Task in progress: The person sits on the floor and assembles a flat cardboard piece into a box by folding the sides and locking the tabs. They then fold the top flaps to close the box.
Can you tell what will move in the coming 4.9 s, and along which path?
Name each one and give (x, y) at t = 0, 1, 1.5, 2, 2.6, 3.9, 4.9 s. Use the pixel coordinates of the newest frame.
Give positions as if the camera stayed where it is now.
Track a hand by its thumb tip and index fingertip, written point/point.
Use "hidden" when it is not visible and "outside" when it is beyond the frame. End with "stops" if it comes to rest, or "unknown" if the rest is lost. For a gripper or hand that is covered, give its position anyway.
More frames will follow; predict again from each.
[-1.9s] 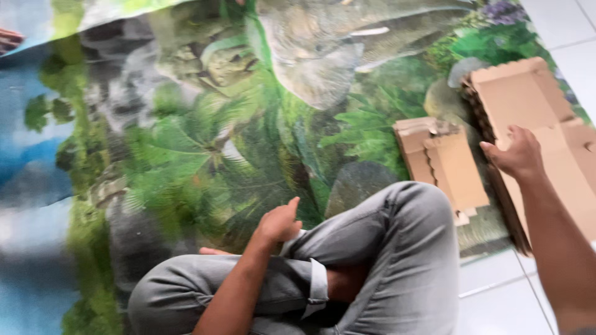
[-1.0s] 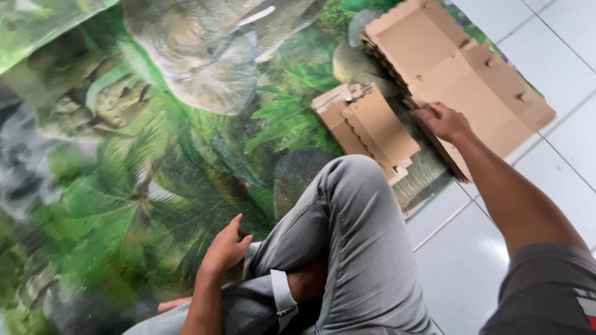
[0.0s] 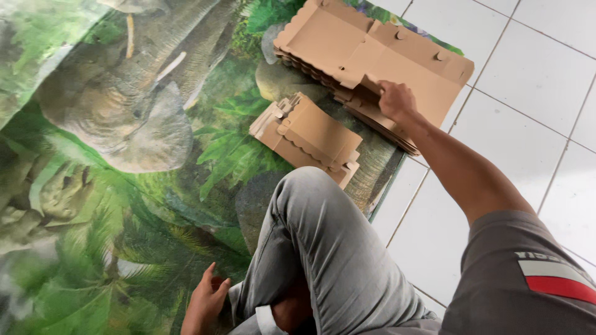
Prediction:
brown cardboard box blank with scalloped flaps: (374, 61) (241, 146) (136, 213) (93, 279) (89, 285) (104, 258) (105, 262)
left hand: (228, 281)/(215, 263) (239, 276)/(197, 230) (169, 266)/(178, 260) (170, 302)/(166, 293) (152, 327)/(168, 319) (179, 288)/(158, 272) (192, 276)/(168, 272)

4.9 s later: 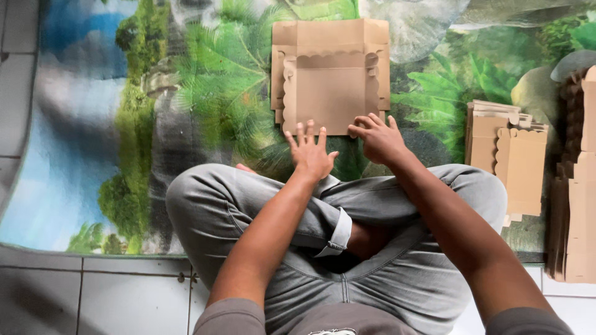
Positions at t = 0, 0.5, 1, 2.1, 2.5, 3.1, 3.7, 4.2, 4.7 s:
brown cardboard box blank with scalloped flaps: (331, 78) (332, 79) (332, 93) stops
left hand: (338, 154)/(324, 130) (346, 154)/(337, 124) (351, 174)/(348, 144) (326, 165)/(309, 144) (346, 165)/(346, 142) (332, 166)/(326, 142) (319, 155)/(312, 142) (351, 161)/(356, 148) (337, 158)/(337, 142)
right hand: (368, 144)/(350, 132) (373, 154)/(352, 130) (369, 168)/(352, 145) (375, 165)/(359, 145) (375, 160)/(357, 146) (377, 162)/(358, 148) (376, 157)/(355, 149) stops

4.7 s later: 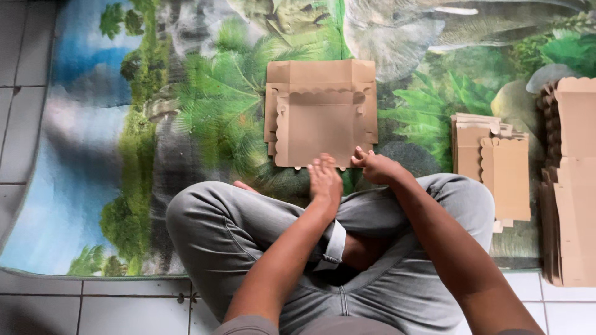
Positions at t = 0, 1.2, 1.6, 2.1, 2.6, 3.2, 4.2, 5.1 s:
left hand: (330, 173)/(329, 158) (322, 158)/(307, 127) (319, 167)/(304, 134) (320, 169)/(314, 107) (324, 165)/(310, 120) (333, 149)/(304, 112) (347, 151)/(343, 115) (322, 145)/(289, 112)
right hand: (366, 167)/(347, 162) (355, 115)/(348, 96) (354, 118)/(345, 97) (348, 129)/(345, 117) (354, 142)/(352, 119) stops

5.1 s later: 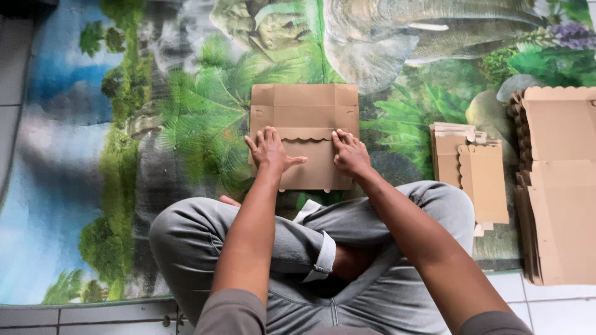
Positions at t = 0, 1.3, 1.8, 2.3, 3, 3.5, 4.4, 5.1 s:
left hand: (308, 162)/(274, 130) (333, 169)/(324, 129) (317, 166)/(295, 128) (307, 165)/(278, 128) (333, 162)/(332, 129) (317, 170)/(298, 128) (317, 176)/(304, 139) (319, 174)/(309, 140)
right hand: (338, 157)/(333, 135) (336, 159)/(334, 133) (340, 157)/(332, 134) (340, 156)/(332, 134) (334, 161)/(331, 138) (341, 157)/(333, 133) (343, 146)/(340, 124) (346, 158)/(334, 146)

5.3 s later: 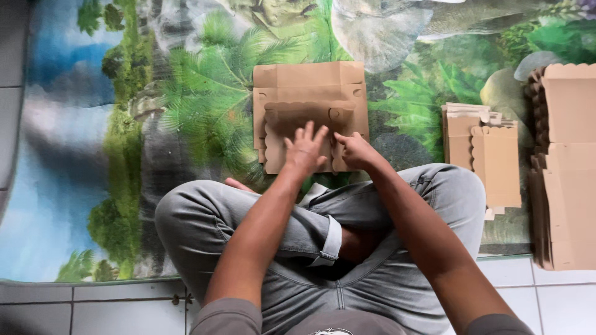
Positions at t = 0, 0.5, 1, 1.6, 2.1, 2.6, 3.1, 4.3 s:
left hand: (325, 161)/(324, 130) (334, 172)/(335, 152) (331, 176)/(333, 152) stops
right hand: (346, 148)/(333, 133) (344, 174)/(338, 165) (338, 185)/(341, 158) (331, 149)/(337, 130) (343, 128)/(340, 118) (358, 154)/(338, 137) (359, 171)/(339, 165) (341, 135)/(340, 124)

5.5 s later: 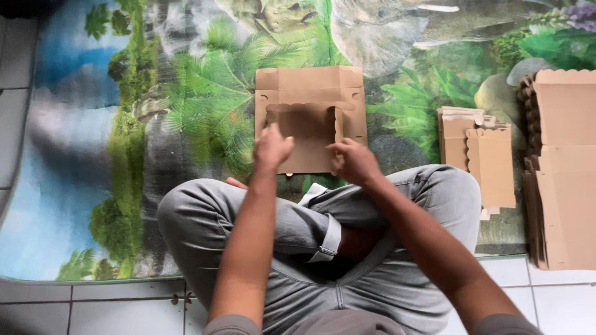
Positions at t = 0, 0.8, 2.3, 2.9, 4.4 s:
left hand: (293, 142)/(278, 130) (294, 164)/(286, 147) (280, 136)/(277, 114) (290, 155)/(280, 138) (280, 128)/(279, 123)
right hand: (333, 160)/(326, 153) (304, 174)/(294, 146) (301, 182)/(288, 156) (301, 179)/(289, 157) (302, 184)/(290, 156)

